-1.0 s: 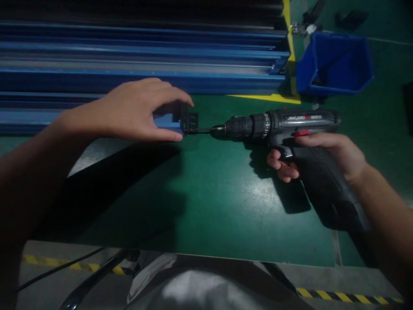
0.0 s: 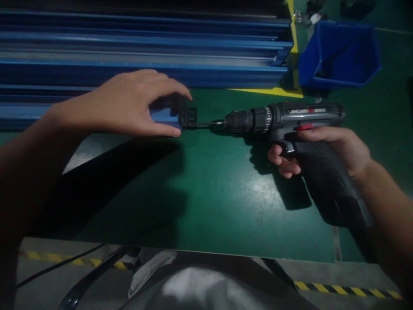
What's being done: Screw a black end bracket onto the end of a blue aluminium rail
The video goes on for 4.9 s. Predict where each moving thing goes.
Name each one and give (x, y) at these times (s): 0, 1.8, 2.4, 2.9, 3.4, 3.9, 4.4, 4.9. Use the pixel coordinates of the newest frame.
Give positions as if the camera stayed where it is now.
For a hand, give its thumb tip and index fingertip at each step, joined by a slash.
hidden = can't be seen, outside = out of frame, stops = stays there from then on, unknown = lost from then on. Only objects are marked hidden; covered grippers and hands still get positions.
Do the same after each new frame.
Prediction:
black cordless drill: (300, 136) (297, 134) (301, 136) (301, 135) (301, 138) (305, 137) (307, 145) (307, 144)
left hand: (176, 133)/(193, 98) (182, 134)/(187, 95) (182, 133)/(189, 102) (181, 131)/(191, 88) (180, 132)/(188, 102) (180, 133)/(187, 103) (179, 140)/(186, 111) (179, 141)/(185, 112)
right hand: (298, 133)/(278, 146) (290, 132)/(276, 144) (301, 132)/(279, 146) (301, 134)/(277, 149) (301, 138)/(275, 150) (306, 140)/(279, 152) (310, 150)/(280, 159) (307, 150)/(281, 161)

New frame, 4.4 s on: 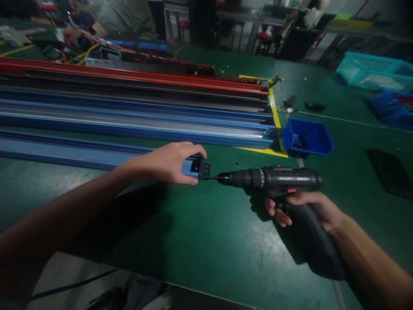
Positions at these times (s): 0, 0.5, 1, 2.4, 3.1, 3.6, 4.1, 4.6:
right hand: (291, 201)/(271, 205) (289, 200)/(272, 206) (286, 199)/(274, 211) (289, 203)/(279, 215) (288, 201)/(275, 211) (287, 199)/(273, 211) (285, 200)/(274, 210) (283, 199)/(272, 211)

